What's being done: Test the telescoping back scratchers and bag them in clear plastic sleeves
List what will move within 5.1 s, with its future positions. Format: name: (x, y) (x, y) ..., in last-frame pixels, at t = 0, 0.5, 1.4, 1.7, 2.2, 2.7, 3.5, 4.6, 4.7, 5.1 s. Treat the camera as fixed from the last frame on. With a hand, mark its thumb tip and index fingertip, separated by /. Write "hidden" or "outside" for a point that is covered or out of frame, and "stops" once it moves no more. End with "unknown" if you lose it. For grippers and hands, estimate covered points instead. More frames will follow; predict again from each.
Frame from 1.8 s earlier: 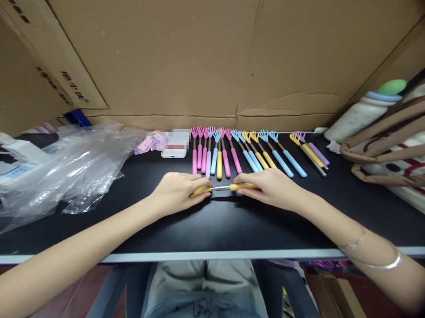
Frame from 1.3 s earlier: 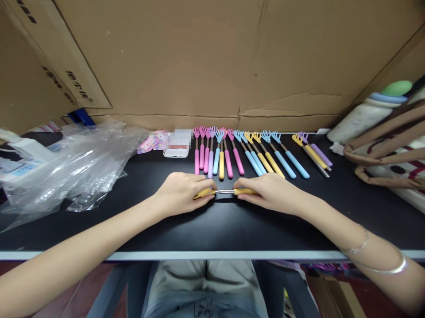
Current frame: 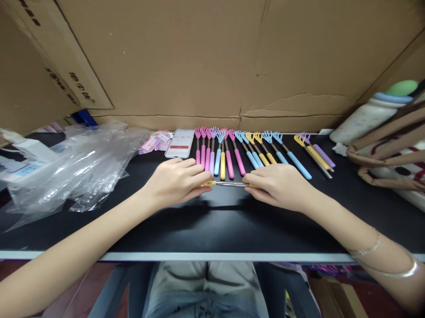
yellow telescoping back scratcher: (235, 184) (234, 175) (233, 162) (236, 163) (240, 171) (242, 166) (233, 183) (223, 184) stops
left hand: (213, 186)/(204, 179) (175, 171)/(163, 170) (110, 154)/(99, 155) (122, 161)/(115, 157) (137, 172)/(138, 165) (131, 166)/(136, 164) (206, 185)/(197, 183) (199, 185)/(203, 181) (198, 186)/(202, 183) (196, 190)/(197, 179)
right hand: (246, 186)/(250, 186) (281, 179)/(285, 180) (335, 165)/(336, 163) (337, 171)/(337, 164) (331, 174)/(327, 171) (342, 170)/(340, 167) (251, 182)/(252, 183) (252, 188)/(247, 186) (253, 189)/(248, 187) (254, 188)/(251, 188)

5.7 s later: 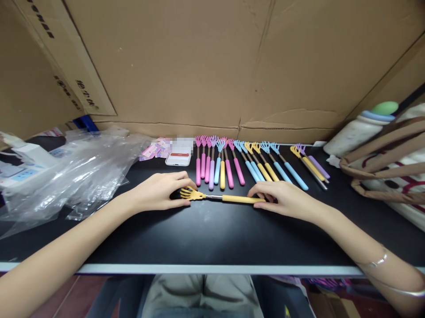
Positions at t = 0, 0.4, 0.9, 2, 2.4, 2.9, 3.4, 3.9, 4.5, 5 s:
yellow telescoping back scratcher: (222, 199) (224, 196) (224, 196) (224, 196) (224, 196) (224, 196) (224, 196) (224, 196) (226, 201) (234, 197)
left hand: (190, 200)/(194, 190) (189, 201)/(192, 188) (189, 200)/(192, 187) (188, 199)/(193, 187) (188, 200)/(193, 188) (188, 200)/(193, 188) (189, 201)/(194, 187) (193, 206)/(194, 189) (202, 201)/(202, 200) (198, 191)/(192, 195)
right hand: (255, 205)/(253, 200) (260, 203)/(259, 199) (261, 204)/(261, 199) (262, 204)/(262, 198) (264, 204)/(261, 198) (264, 206)/(261, 198) (264, 205)/(262, 198) (262, 205)/(261, 198) (246, 204)/(242, 200) (258, 196)/(255, 196)

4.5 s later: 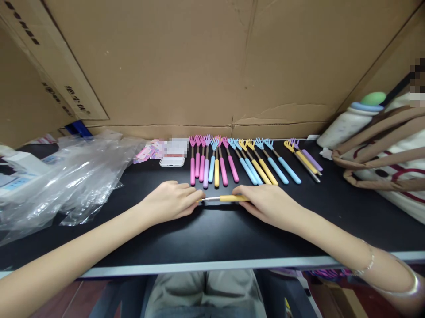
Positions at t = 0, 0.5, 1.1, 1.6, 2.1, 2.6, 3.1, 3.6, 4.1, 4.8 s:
yellow telescoping back scratcher: (220, 199) (228, 194) (232, 176) (230, 172) (230, 182) (233, 193) (228, 192) (227, 189) (228, 185) (231, 175)
left hand: (196, 200)/(197, 199) (191, 191)/(185, 194) (117, 178)/(108, 181) (112, 173)/(107, 177) (180, 174)/(176, 182) (208, 190)/(208, 197) (206, 194)/(194, 196) (209, 189)/(197, 190) (193, 184)/(181, 181) (104, 170)/(95, 170)
right hand: (241, 200)/(237, 196) (251, 192)/(248, 191) (326, 174)/(323, 174) (326, 177)/(324, 171) (261, 180)/(262, 183) (230, 195)/(235, 196) (234, 193)/(240, 194) (224, 188)/(232, 190) (244, 185)/(252, 187) (334, 176)/(331, 172)

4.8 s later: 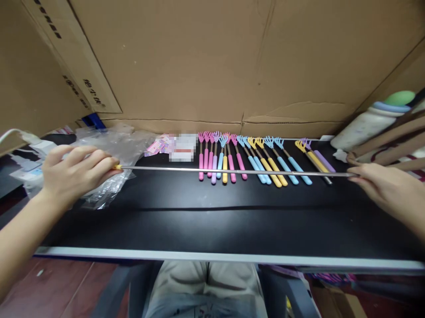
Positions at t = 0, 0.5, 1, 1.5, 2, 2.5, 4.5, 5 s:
yellow telescoping back scratcher: (240, 172) (246, 175) (246, 175) (243, 197) (243, 181) (245, 170) (235, 179) (232, 179)
left hand: (119, 161)/(111, 160) (141, 167)/(128, 168) (152, 174)/(137, 173) (219, 188)/(209, 193) (190, 177)/(177, 179) (138, 162)/(125, 166) (127, 171)/(125, 178) (126, 170)/(122, 177)
right hand: (348, 178)/(345, 175) (340, 183)/(339, 182) (329, 179)/(332, 180) (242, 194)/(252, 197) (278, 187)/(290, 190) unknown

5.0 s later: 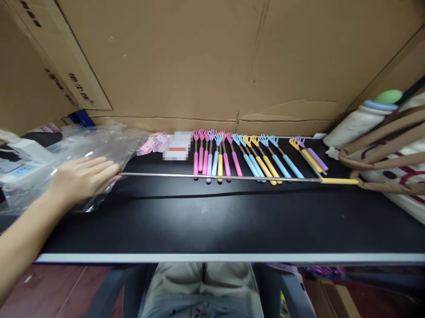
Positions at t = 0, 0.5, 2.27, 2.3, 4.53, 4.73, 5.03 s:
yellow telescoping back scratcher: (227, 178) hidden (230, 187) (231, 185) (199, 167) stops

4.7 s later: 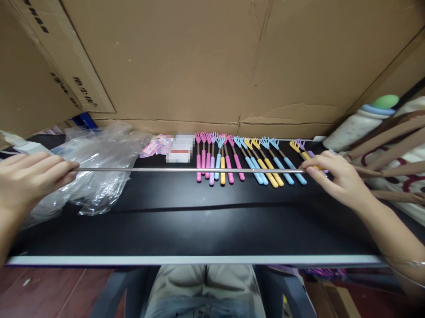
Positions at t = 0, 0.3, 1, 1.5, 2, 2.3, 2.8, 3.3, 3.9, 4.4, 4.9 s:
yellow telescoping back scratcher: (201, 170) (200, 171) (202, 168) (226, 158) (236, 160) (232, 181) (233, 187) (235, 193) (244, 173) stops
right hand: (306, 169)/(302, 171) (303, 171)/(298, 174) (297, 173)/(294, 176) (324, 159)/(319, 159) (314, 160)/(315, 158) (261, 181)/(258, 180) (240, 187)/(241, 183) (232, 192)/(234, 192) (325, 177)/(328, 176) (344, 171)/(350, 173) (340, 173)/(347, 174)

